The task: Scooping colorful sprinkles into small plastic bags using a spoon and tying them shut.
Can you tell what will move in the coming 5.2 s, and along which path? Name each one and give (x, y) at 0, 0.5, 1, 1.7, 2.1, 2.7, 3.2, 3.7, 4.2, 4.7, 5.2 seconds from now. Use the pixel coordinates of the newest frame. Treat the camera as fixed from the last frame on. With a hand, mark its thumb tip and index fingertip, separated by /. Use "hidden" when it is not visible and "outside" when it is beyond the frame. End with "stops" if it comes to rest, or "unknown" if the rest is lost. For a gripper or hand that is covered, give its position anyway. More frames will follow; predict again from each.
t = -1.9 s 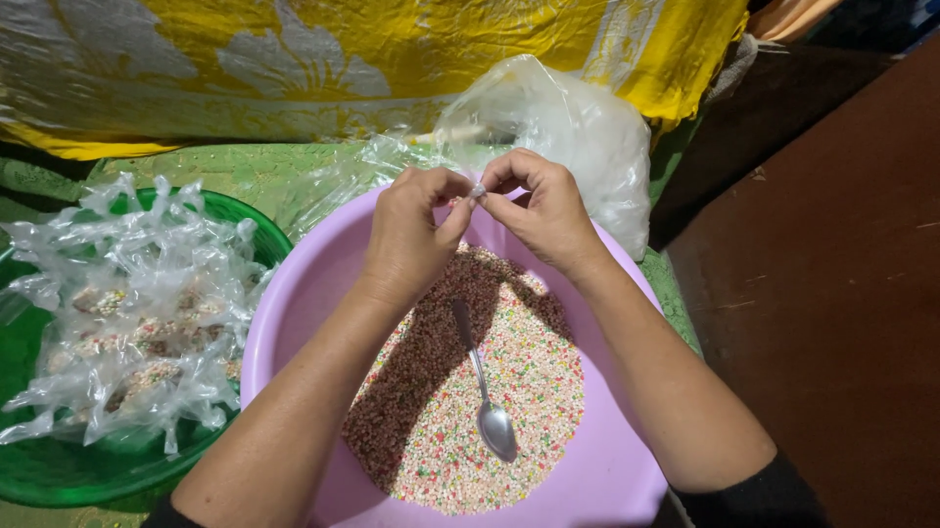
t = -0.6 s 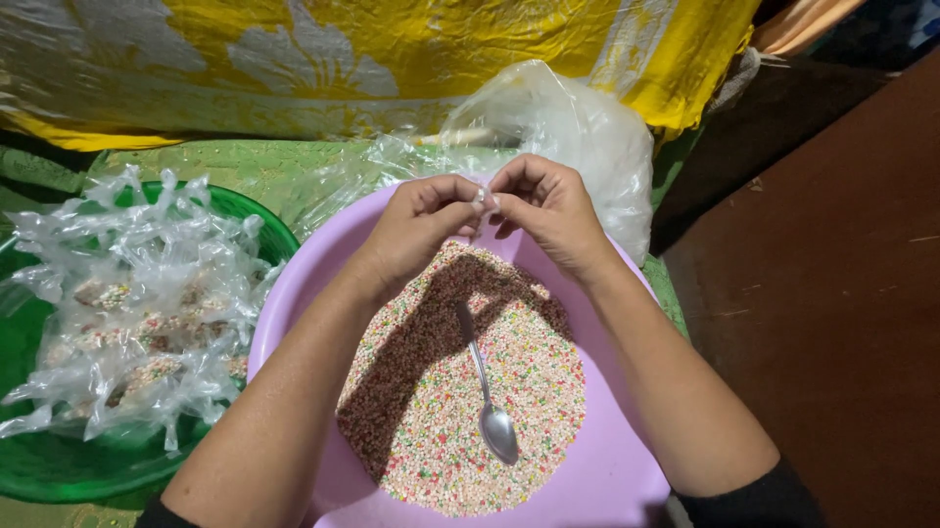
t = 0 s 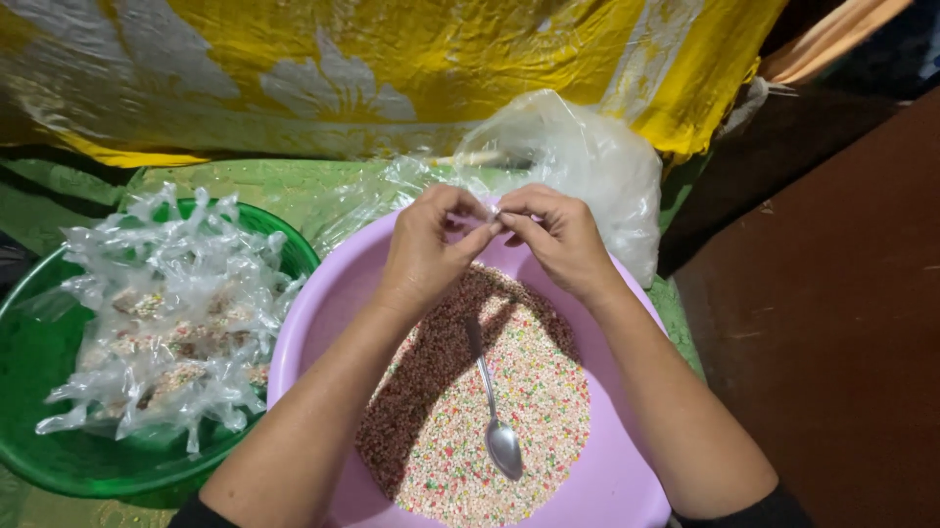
small clear plastic bag: (488, 217) (487, 226) (483, 220) (467, 212) (246, 144) hidden hidden hidden hidden hidden hidden
small clear plastic bag: hidden hidden hidden hidden hidden hidden hidden hidden (484, 82) (483, 232) (356, 190)
left hand: (488, 232)/(480, 218) (493, 256)/(486, 248) (477, 252)/(473, 249) (466, 241)/(465, 237) (278, 172)/(283, 162) (420, 335)/(397, 284) (411, 367)/(402, 323) (412, 369)/(404, 330) (419, 359)/(400, 318) (473, 239)/(467, 218) (379, 211)/(380, 230)
right hand: (505, 215)/(493, 210) (517, 197)/(514, 210) (504, 226)/(498, 221) (509, 212)/(504, 208) (526, 201)/(520, 197) (538, 161)/(524, 152) (512, 183)/(497, 179) (446, 181)/(447, 177) (519, 114)/(527, 22) (505, 255)/(529, 133) (567, 277)/(564, 262)

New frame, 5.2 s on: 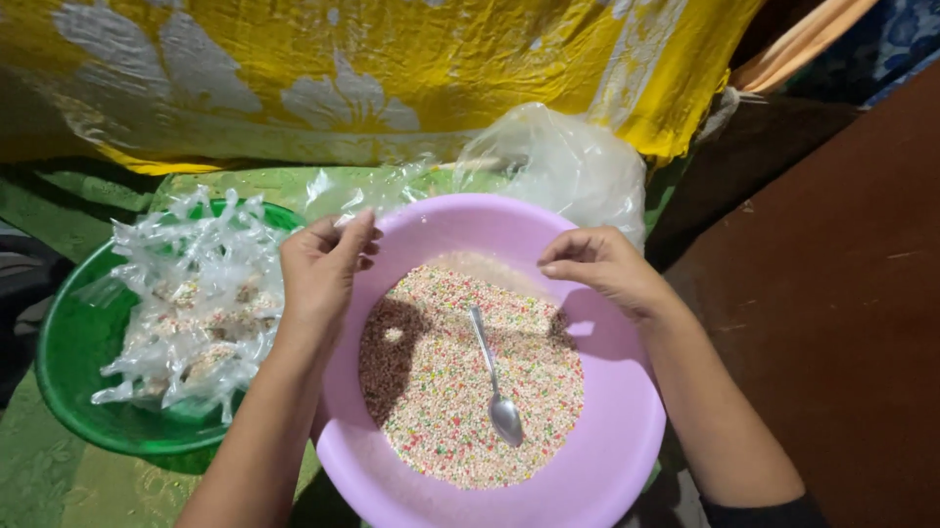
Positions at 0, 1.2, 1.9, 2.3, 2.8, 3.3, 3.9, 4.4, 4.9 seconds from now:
metal spoon: (495, 387) (497, 384) (500, 303) (531, 222) (518, 225) stops
small clear plastic bag: (347, 198) (408, 305) (421, 313) (426, 326) (423, 328) (428, 319) (420, 329) stops
left hand: (368, 216)/(369, 234) (427, 276)/(412, 261) (426, 290)/(417, 255) (438, 300)/(435, 277) (451, 306)/(440, 298) (433, 295)/(439, 274) (439, 291)/(421, 315) (437, 307)/(432, 273) (443, 304)/(433, 278)
right hand: (545, 276)/(541, 262) (459, 348)/(465, 304) (511, 245)/(508, 255) (575, 170)/(566, 172) (556, 179)/(548, 180) (560, 187)/(551, 181) stops

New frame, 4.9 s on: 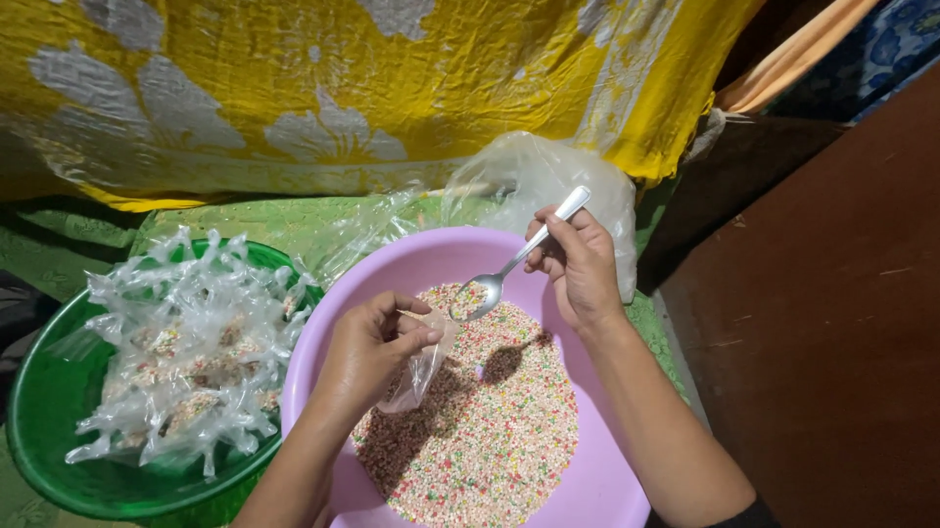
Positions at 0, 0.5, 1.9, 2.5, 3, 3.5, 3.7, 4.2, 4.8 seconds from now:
metal spoon: (513, 264) (501, 270) (511, 279) (508, 266) (496, 280) (526, 266) (508, 379) (505, 420) (505, 420)
small clear plastic bag: (419, 365) (423, 369) (408, 368) (416, 376) (411, 375) (413, 367) (403, 364) (430, 322) (447, 323)
left hand: (437, 341)/(426, 315) (442, 339)/(431, 297) (424, 333)/(416, 305) (438, 342)/(439, 331) (439, 337)/(438, 323) (431, 333)/(420, 295) (426, 323)/(413, 280) (452, 282)/(441, 235) (459, 278)/(452, 233)
right hand: (553, 217)/(545, 216) (531, 233)/(523, 230) (541, 228)/(531, 233) (552, 222)/(541, 225) (531, 245)/(516, 248) (567, 213)/(557, 223) (479, 333)/(469, 331) (465, 270)/(461, 248) (482, 264)/(477, 261)

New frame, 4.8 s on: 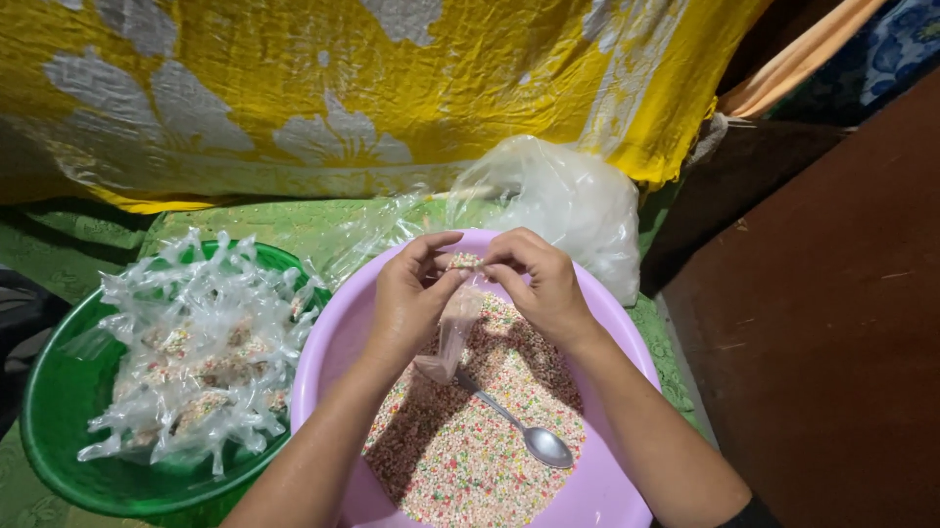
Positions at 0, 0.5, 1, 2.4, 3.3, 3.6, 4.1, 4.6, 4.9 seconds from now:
small clear plastic bag: (454, 323) (480, 286) (478, 299) (475, 313) (518, 283) (501, 292) (471, 306) (521, 295) (463, 277)
left hand: (465, 278)/(459, 234) (470, 278)/(461, 234) (490, 289)/(503, 291) (495, 302)/(500, 304) (499, 300)/(495, 329) (479, 305)/(472, 331) (485, 318)/(492, 330) (506, 318)/(489, 356) (448, 282)/(452, 279)
right hand: (489, 265)/(484, 262) (498, 252)/(498, 252) (491, 266)/(494, 270) (518, 250)/(520, 253) (608, 197)/(593, 238) (589, 272)/(540, 206) (468, 271)/(440, 285) (618, 190)/(596, 232) (526, 228)/(486, 264)

